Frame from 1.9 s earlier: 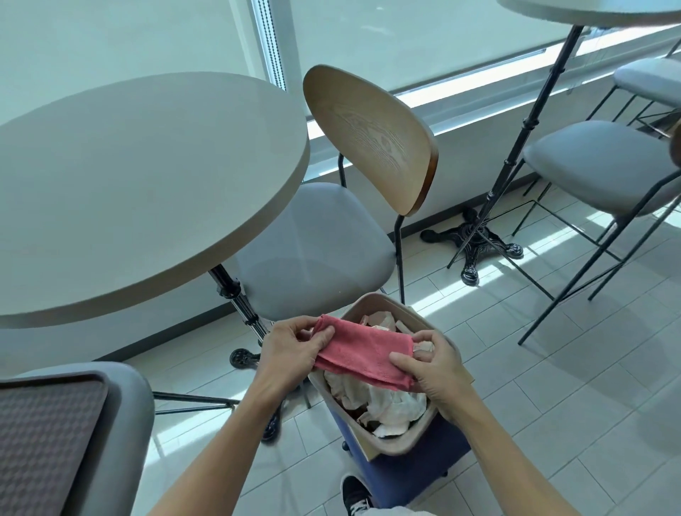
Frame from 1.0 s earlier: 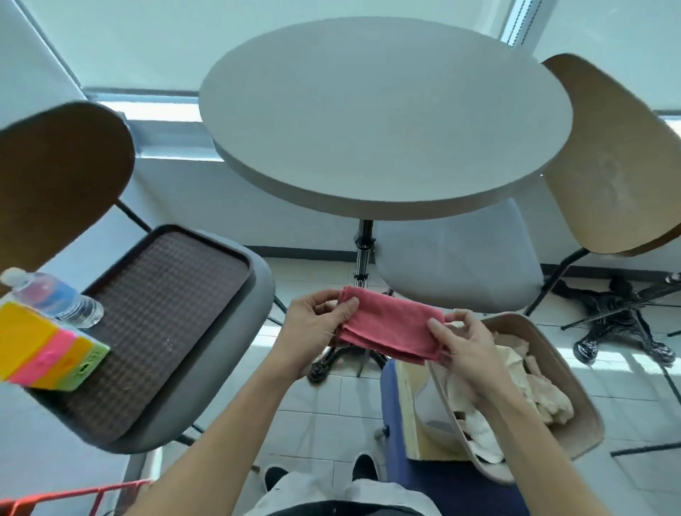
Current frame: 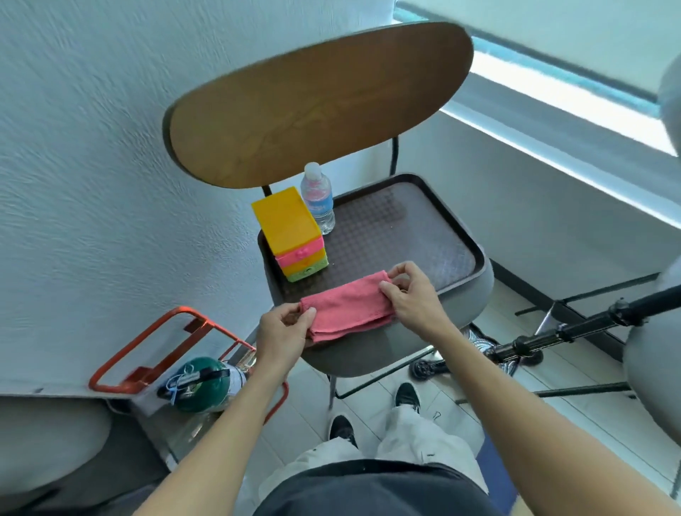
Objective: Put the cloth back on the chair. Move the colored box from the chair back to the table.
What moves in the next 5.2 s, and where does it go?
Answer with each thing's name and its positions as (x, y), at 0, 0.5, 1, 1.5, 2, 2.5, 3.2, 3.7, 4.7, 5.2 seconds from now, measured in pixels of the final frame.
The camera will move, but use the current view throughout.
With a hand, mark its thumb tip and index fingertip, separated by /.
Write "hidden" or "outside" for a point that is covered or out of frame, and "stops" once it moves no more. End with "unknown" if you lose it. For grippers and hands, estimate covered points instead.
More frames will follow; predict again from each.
pink cloth: (348, 306) (331, 309) stops
yellow, pink and green drawer box: (292, 234) (292, 234) (292, 234) (290, 236) (286, 236) (279, 232) (299, 178) (420, 90) outside outside
left hand: (314, 307)/(314, 307) (303, 311)/(295, 312) (260, 255)/(273, 267) (267, 240)/(283, 244) (262, 238)/(278, 247) (248, 237)/(275, 248) (247, 166)/(284, 206) (363, 18)/(411, 103) outside outside
right hand: (380, 280)/(387, 279) (356, 286)/(359, 284) (327, 224)/(336, 248) (306, 214)/(304, 239) (304, 222)/(300, 239) (301, 220)/(296, 236) (325, 154)/(310, 208) (513, 4)/(428, 133) unknown

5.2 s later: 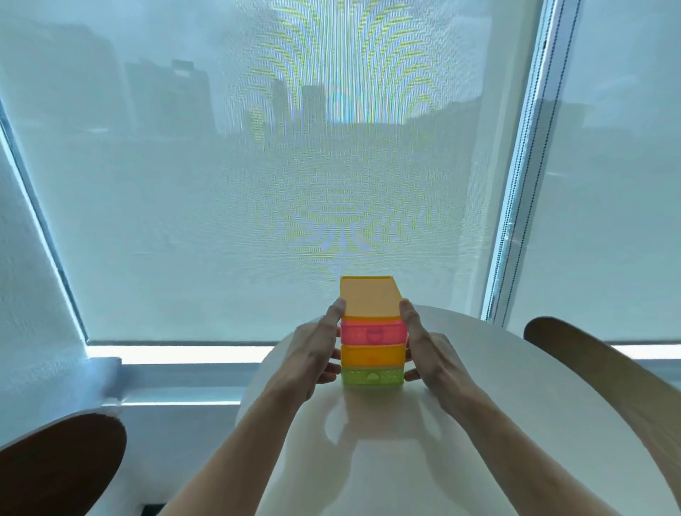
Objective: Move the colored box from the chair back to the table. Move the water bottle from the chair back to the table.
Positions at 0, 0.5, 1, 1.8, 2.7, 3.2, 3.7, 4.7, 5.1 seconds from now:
yellow, pink and green drawer box: (372, 331) (379, 306) (379, 299) stops
clear plastic water bottle: outside outside outside outside outside outside outside outside (10, 499)
left hand: (340, 296)/(349, 334) (354, 275)/(356, 309) (354, 268)/(355, 299) (333, 274)/(332, 297) (60, 494)/(68, 490) outside outside outside outside
right hand: (409, 298)/(385, 344) (410, 269)/(386, 317) (408, 262)/(389, 310) (416, 255)/(413, 286) (106, 456)/(114, 449) outside outside outside outside

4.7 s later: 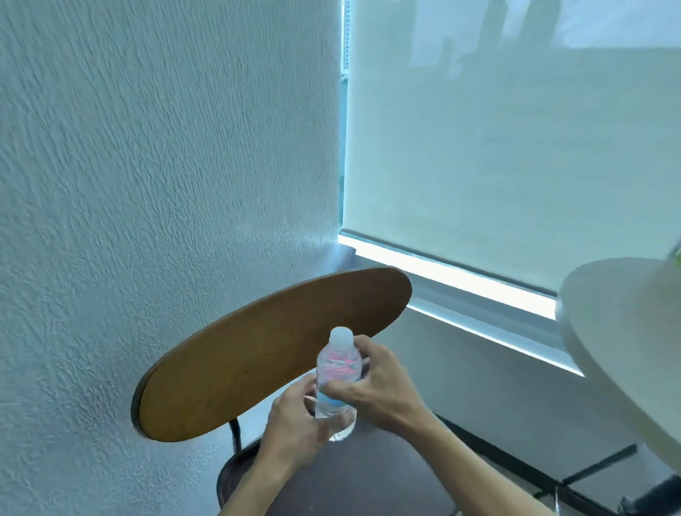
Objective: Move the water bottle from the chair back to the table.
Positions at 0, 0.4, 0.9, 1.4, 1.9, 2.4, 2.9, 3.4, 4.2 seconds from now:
clear plastic water bottle: (338, 384) (485, 285) outside outside outside outside outside outside outside
left hand: (353, 415)/(341, 387) (506, 335)/(477, 295) outside outside outside outside outside outside outside
right hand: (317, 386)/(331, 355) (473, 272)/(484, 244) outside outside outside outside outside outside outside

